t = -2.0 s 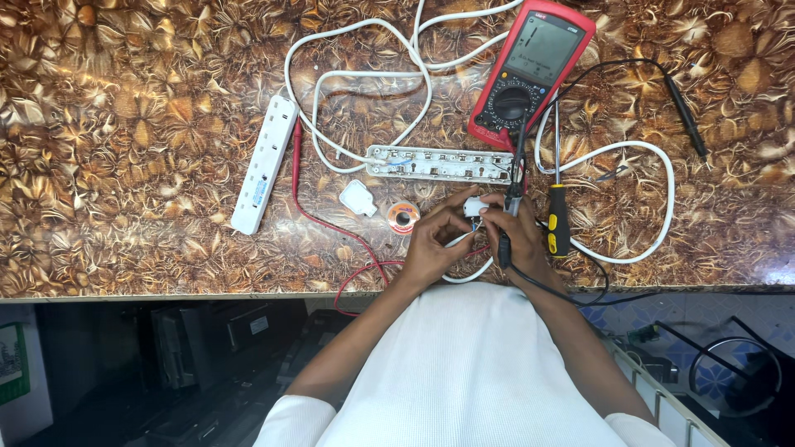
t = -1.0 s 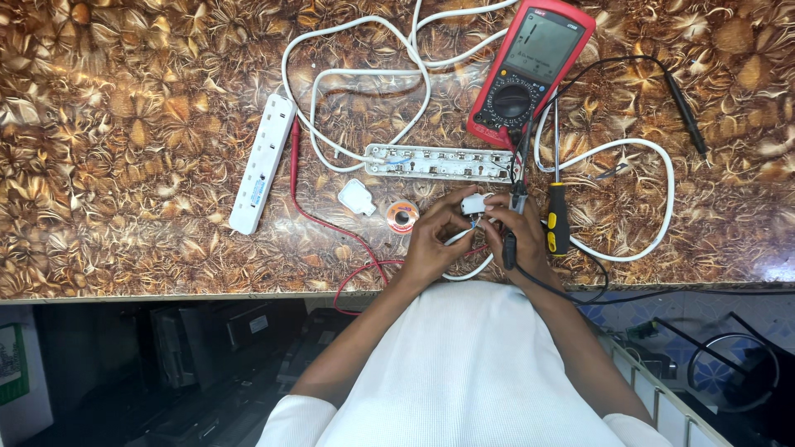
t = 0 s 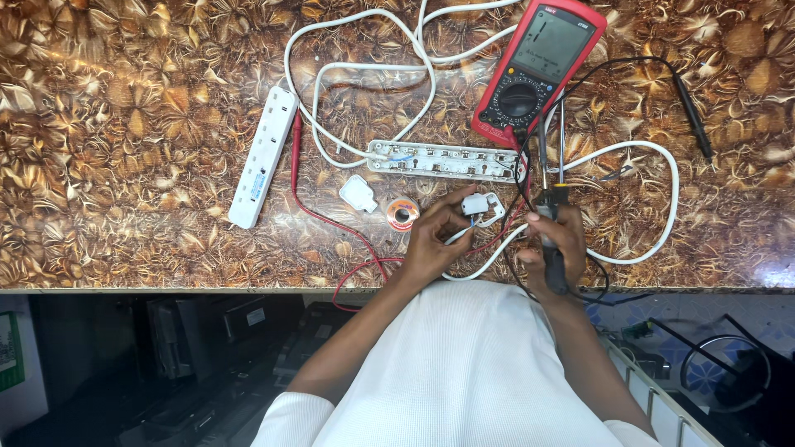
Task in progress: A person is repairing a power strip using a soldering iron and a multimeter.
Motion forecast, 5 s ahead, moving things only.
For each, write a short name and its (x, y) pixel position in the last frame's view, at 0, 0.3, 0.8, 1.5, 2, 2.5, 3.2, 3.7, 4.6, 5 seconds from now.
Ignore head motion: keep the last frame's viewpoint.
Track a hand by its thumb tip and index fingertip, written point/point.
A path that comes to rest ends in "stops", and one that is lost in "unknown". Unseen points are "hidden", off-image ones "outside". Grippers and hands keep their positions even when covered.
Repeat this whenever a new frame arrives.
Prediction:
soldering iron: (548, 223) (572, 246) (557, 267) (554, 270) (554, 270) (555, 270) (556, 270) (556, 269) (556, 271) (565, 270)
right hand: (521, 248)/(533, 216) (566, 256)/(564, 249) (547, 268)/(558, 269) (540, 271)/(548, 270) (540, 271)/(548, 270) (541, 271)/(548, 272) (543, 271)/(550, 270) (540, 270)/(547, 269) (543, 273)/(551, 274) (555, 271)/(564, 272)

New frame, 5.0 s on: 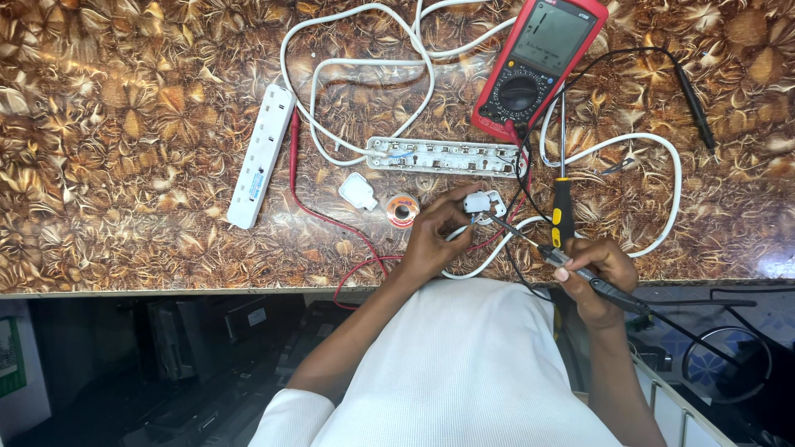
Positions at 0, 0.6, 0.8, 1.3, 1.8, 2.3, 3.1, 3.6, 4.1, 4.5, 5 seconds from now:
soldering iron: (568, 264) (576, 261) (577, 260) (577, 257) (576, 257) (576, 257) (576, 257) (581, 254) (564, 240) (559, 238) (556, 237)
right hand: (558, 266)/(567, 267) (567, 261)/(578, 264) (566, 262)/(577, 263) (570, 258)/(580, 261) (569, 259)/(578, 261) (569, 259)/(578, 261) (573, 262)/(587, 261) (579, 260)/(592, 256) (553, 249)/(577, 243) (546, 246)/(573, 236) (543, 245)/(568, 234)

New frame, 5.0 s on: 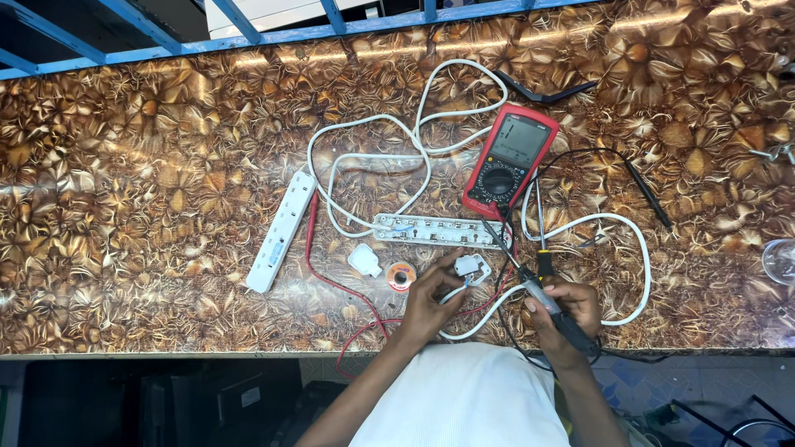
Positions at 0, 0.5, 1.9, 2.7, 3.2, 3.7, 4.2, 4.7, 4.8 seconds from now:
soldering iron: (540, 297) (498, 274) (511, 273) (527, 273) (542, 313) (524, 332) stops
right hand: (530, 304)/(551, 294) (488, 278)/(504, 269) (503, 273)/(517, 267) (525, 273)/(534, 268) (545, 311)/(553, 304) (520, 335)/(524, 333) stops

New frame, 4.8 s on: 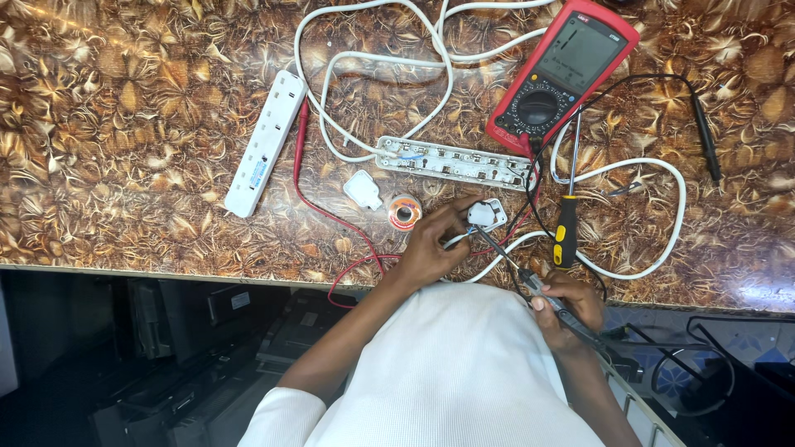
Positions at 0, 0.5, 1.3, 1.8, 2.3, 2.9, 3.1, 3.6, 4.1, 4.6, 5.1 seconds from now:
soldering iron: (540, 289) (516, 229) (491, 202) (557, 275) (546, 276) stops
right hand: (537, 294)/(543, 290) (510, 247)/(521, 232) (491, 218)/(484, 204) (553, 281)/(560, 267) (543, 281)/(551, 268) (542, 288)/(540, 278) stops

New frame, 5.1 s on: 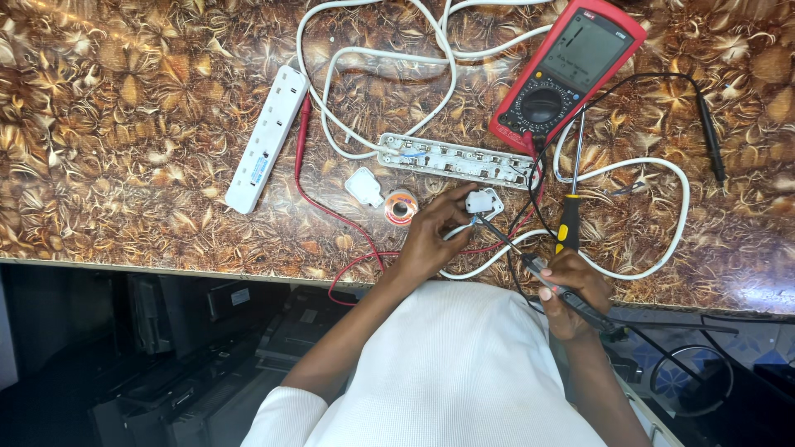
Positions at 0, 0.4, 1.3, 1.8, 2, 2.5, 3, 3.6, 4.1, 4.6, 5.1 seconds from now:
soldering iron: (547, 276) (550, 274) (581, 274) (589, 275) stops
right hand: (544, 285)/(542, 275) (551, 282)/(550, 269) (585, 287)/(588, 273) (595, 288)/(602, 276) stops

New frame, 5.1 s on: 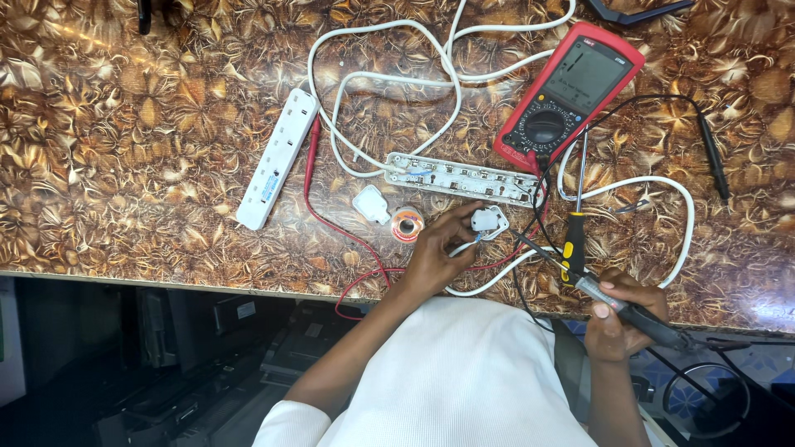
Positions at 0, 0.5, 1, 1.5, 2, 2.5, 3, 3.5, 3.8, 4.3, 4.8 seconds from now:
soldering iron: (596, 292) (594, 291) (596, 292) (595, 293) (595, 293) (594, 292) (595, 292) (601, 293) (633, 269) (561, 238) (579, 241)
white plug on power cord: (486, 220) (485, 219) (485, 219) (484, 220) (484, 221) (483, 222) (484, 222) (480, 225) (503, 247) (527, 292) (537, 294)
left hand: (476, 246)/(470, 247) (475, 245)/(469, 247) (477, 246)/(469, 246) (475, 247)/(468, 247) (474, 247)/(467, 248) (479, 248)/(467, 248) (475, 249)/(468, 249) (477, 253)/(467, 255) (488, 278)/(481, 273) (507, 319)/(511, 304) (512, 314)/(515, 301)
right hand: (601, 304)/(607, 291) (601, 304)/(603, 290) (599, 302)/(602, 290) (600, 306)/(603, 292) (598, 304)/(602, 291) (598, 304)/(603, 290) (598, 303)/(602, 290) (606, 305)/(615, 291) (621, 304)/(650, 294) (544, 277)/(543, 256) (563, 279)/(564, 258)

